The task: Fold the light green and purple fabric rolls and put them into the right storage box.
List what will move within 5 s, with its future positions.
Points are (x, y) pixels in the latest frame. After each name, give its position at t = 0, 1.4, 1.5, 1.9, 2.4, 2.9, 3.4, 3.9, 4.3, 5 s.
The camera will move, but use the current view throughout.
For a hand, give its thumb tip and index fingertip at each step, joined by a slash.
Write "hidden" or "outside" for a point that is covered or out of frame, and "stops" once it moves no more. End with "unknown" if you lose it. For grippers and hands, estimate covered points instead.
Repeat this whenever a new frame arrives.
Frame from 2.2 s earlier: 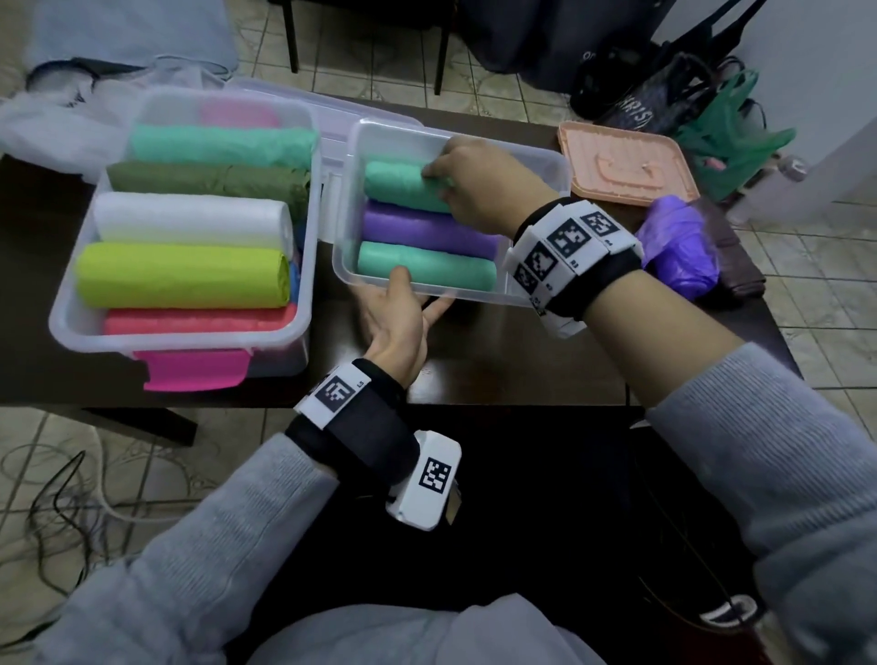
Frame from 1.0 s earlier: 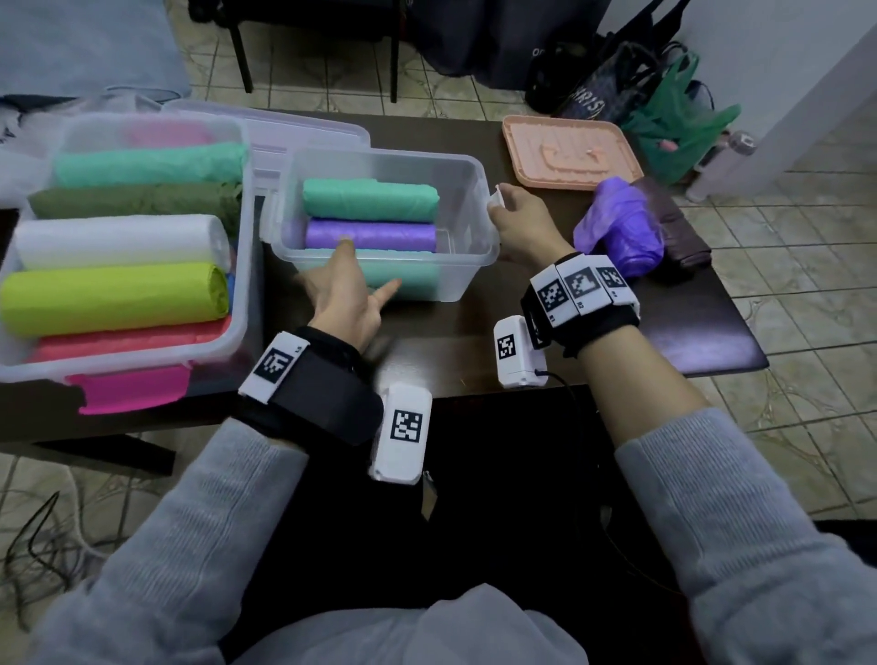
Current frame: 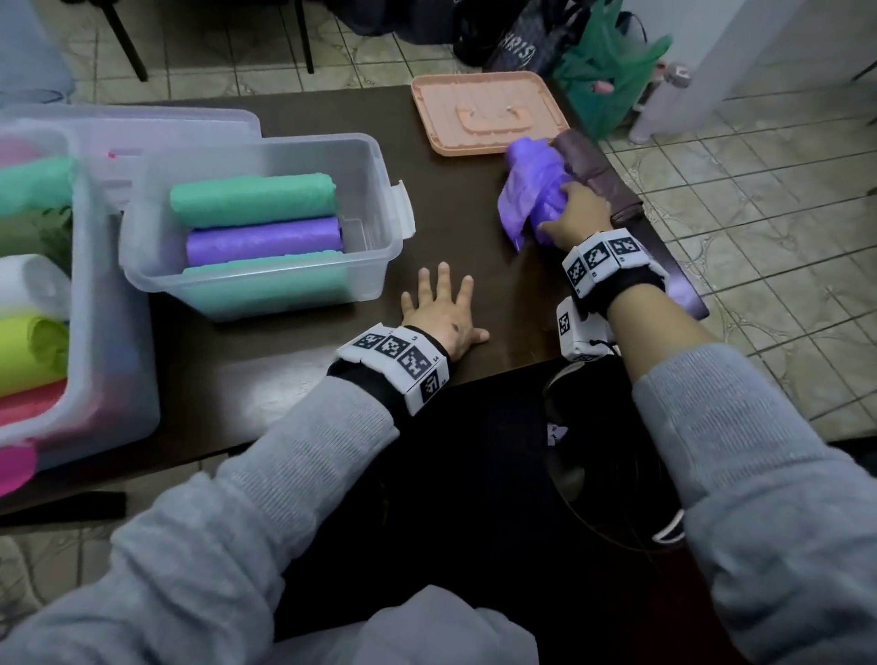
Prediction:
purple fabric roll: (534, 192) (506, 261) (516, 259) (512, 259) (516, 267) (501, 271) (513, 272) (510, 274) (508, 279) (495, 280)
left hand: (484, 331)/(466, 276) (493, 219)/(437, 196) (514, 266)/(493, 216) (487, 284)/(496, 240) (464, 292)/(496, 241) (460, 280)/(496, 243) (462, 267)/(496, 251) (483, 285)/(501, 231) (488, 189)/(478, 177) (460, 297)/(485, 270)
right hand: (545, 227)/(564, 192) (536, 284)/(543, 221) (563, 267)/(565, 218) (551, 295)/(540, 248) (540, 272)/(545, 260) (523, 304)/(508, 247) (521, 283)/(517, 260) (533, 275)/(525, 260) (525, 286)/(518, 272) (493, 312)/(501, 256)

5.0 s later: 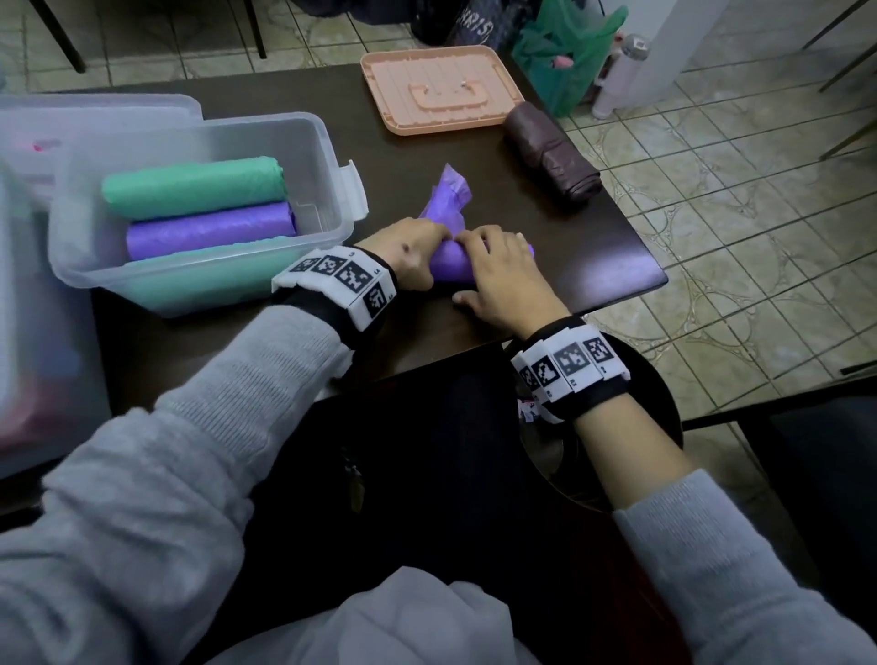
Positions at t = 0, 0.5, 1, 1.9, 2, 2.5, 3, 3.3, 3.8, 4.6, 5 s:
purple fabric roll: (455, 258) (450, 273) (448, 269) (442, 271) (439, 273) (376, 306) (295, 296) (218, 215) (204, 258) (183, 257) (187, 231)
left hand: (421, 277)/(446, 249) (425, 297)/(437, 251) (428, 271)/(432, 254) (419, 258)/(424, 242) (417, 260)/(424, 241) (360, 278)/(346, 274) (63, 233)/(100, 260) (81, 263)/(92, 261) (84, 279)/(101, 273) (76, 281)/(89, 266) (83, 260)/(100, 254)
right hand: (456, 291)/(461, 234) (447, 294)/(447, 262) (436, 302)/(443, 248) (427, 288)/(439, 248) (423, 290)/(433, 268) (368, 332)/(382, 294) (254, 313)/(293, 294) (165, 230)/(194, 172) (149, 273)/(176, 237) (163, 244)/(167, 219) (330, 162)/(346, 155)

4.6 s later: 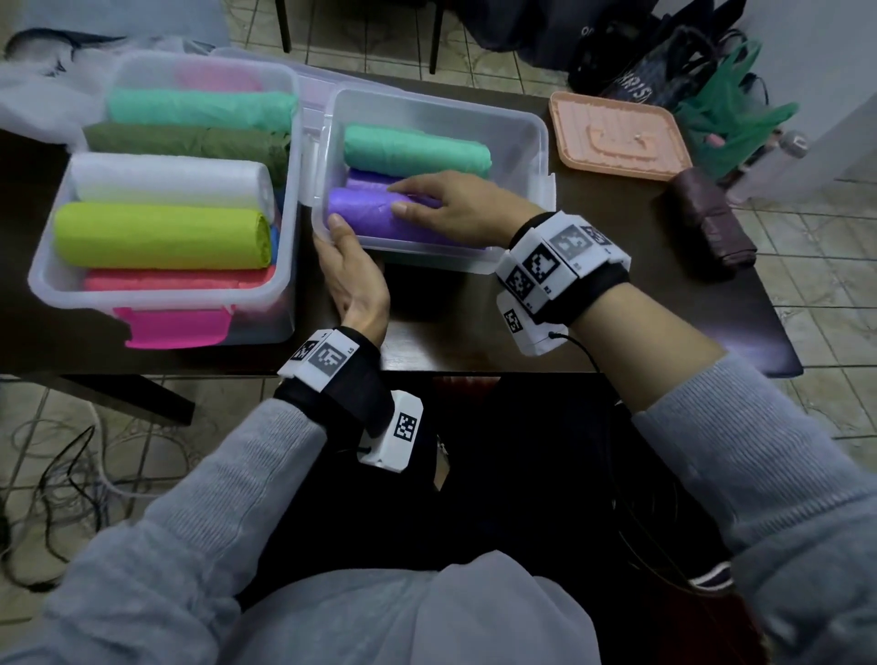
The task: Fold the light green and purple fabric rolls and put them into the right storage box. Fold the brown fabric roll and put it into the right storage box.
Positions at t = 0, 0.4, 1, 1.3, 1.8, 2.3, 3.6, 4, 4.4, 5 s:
purple fabric roll: (397, 217) (410, 195) stops
brown fabric roll: (711, 219) (711, 219) (711, 219) (711, 219) (708, 206) (703, 210) (606, 233) (602, 249) (583, 288) (581, 310)
left hand: (329, 211)/(316, 204) (330, 197)/(324, 197) (329, 185)/(319, 198) (414, 237)/(378, 235) (606, 289)/(593, 250) (620, 316)/(600, 266) (567, 244)/(558, 205) (576, 231)/(555, 222) (570, 235)/(544, 238) (607, 267)/(592, 268)
right hand: (395, 201)/(393, 183) (534, 173)/(539, 171) (543, 174)/(549, 150) (545, 178)/(541, 178) (702, 225)/(700, 212) (738, 225)/(739, 229) (619, 265)/(640, 225) (609, 298)/(636, 235) (587, 301)/(594, 270) (596, 339)/(583, 292)

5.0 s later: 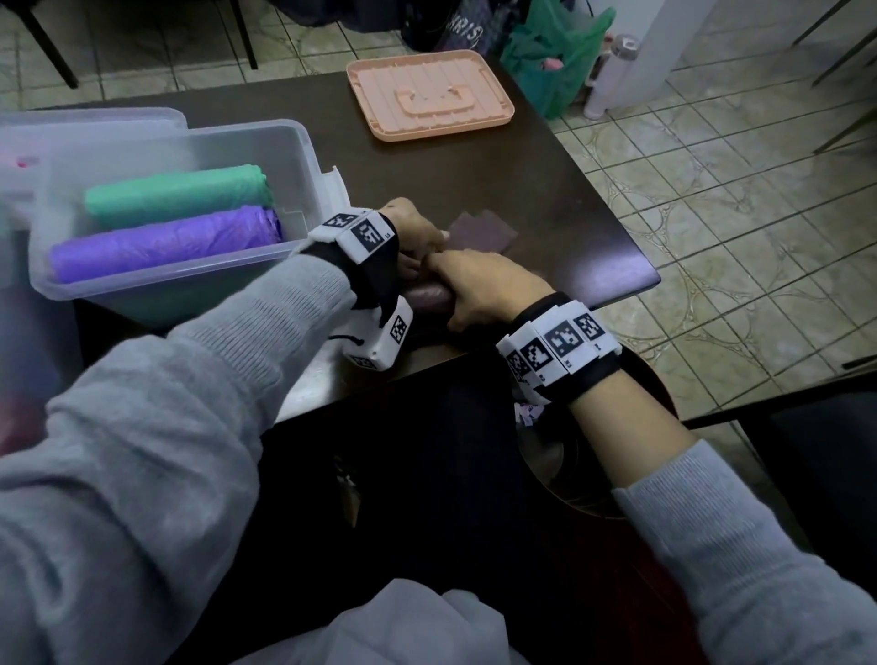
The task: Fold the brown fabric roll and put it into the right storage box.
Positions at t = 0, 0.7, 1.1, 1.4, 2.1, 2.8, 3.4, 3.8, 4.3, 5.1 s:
brown fabric roll: (438, 291) (438, 277) (432, 295) (434, 303) (409, 314) (412, 306) (413, 292) (421, 283) (421, 273) (436, 264)
left hand: (444, 241)/(425, 250) (447, 141)/(404, 138) (428, 124)/(382, 85) (421, 260)/(418, 250) (422, 269)/(423, 225) (426, 254)/(422, 221) (399, 281)/(414, 254) (400, 307)/(403, 253) (413, 301)/(404, 247) (419, 251)/(422, 230)
right hand: (451, 322)/(426, 276) (462, 316)/(429, 269) (452, 329)/(422, 278) (454, 334)/(423, 279) (430, 349)/(401, 294) (420, 330)/(426, 287) (414, 284)/(421, 266) (412, 257)/(420, 244) (427, 303)/(417, 251) (437, 248)/(438, 238)

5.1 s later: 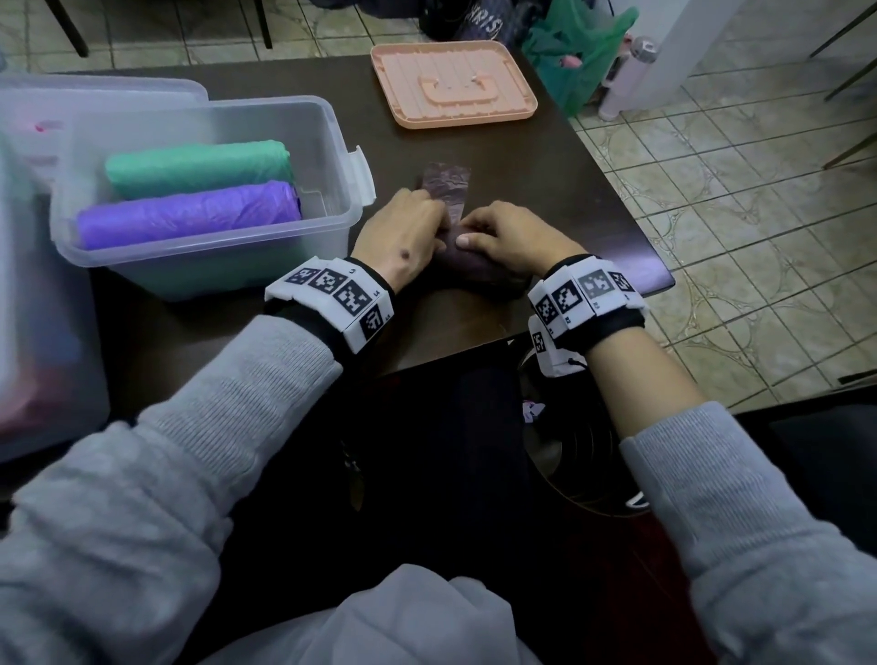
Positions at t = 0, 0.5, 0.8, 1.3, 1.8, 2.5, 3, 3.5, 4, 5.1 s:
small clear plastic storage box: (208, 197) (208, 197) (208, 197) (208, 197) (208, 197) (214, 199) (215, 188) (215, 182) (231, 184) (239, 202)
brown fabric roll: (459, 254) (447, 251) (446, 247) (438, 245) (424, 243) (214, 74) (158, 169) (168, 177) (167, 175) (216, 187)
left hand: (440, 240)/(444, 219) (426, 283)/(434, 233) (432, 272)/(425, 221) (435, 255)/(427, 230) (411, 264)/(389, 226) (71, 207)/(84, 227) (73, 259)/(67, 243) (78, 262)/(72, 245) (82, 242)/(91, 242) outside
right hand: (457, 238)/(457, 228) (446, 286)/(450, 235) (449, 269)/(451, 237) (433, 272)/(448, 255) (421, 262)/(441, 257) (211, 114)/(227, 49) (140, 190)/(153, 149) (143, 195)/(144, 153) (138, 200)/(130, 149) outside

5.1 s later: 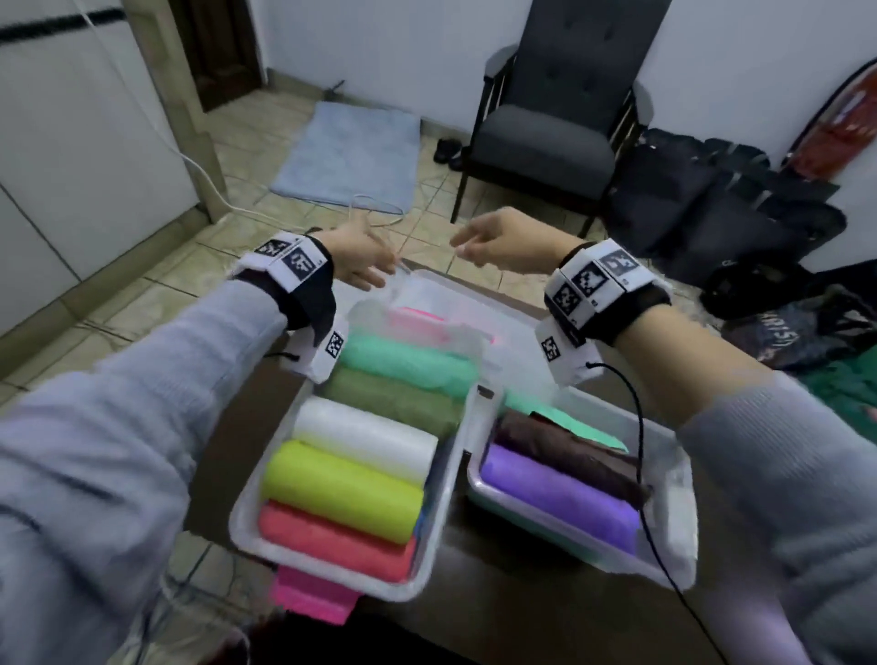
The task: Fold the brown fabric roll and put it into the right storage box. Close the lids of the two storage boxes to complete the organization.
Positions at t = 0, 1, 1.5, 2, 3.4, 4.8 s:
white translucent bag with black trim: (349, 298) (319, 286) (375, 200) (523, 221) outside outside
left hand: (400, 257)/(404, 260) (407, 308)/(397, 310) (401, 323)/(397, 319) (390, 284)/(373, 292) outside/(768, 625) outside/(780, 654)
right hand: (461, 255)/(457, 254) (387, 284)/(400, 284) (421, 200)/(424, 192) (567, 219)/(570, 203) outside outside

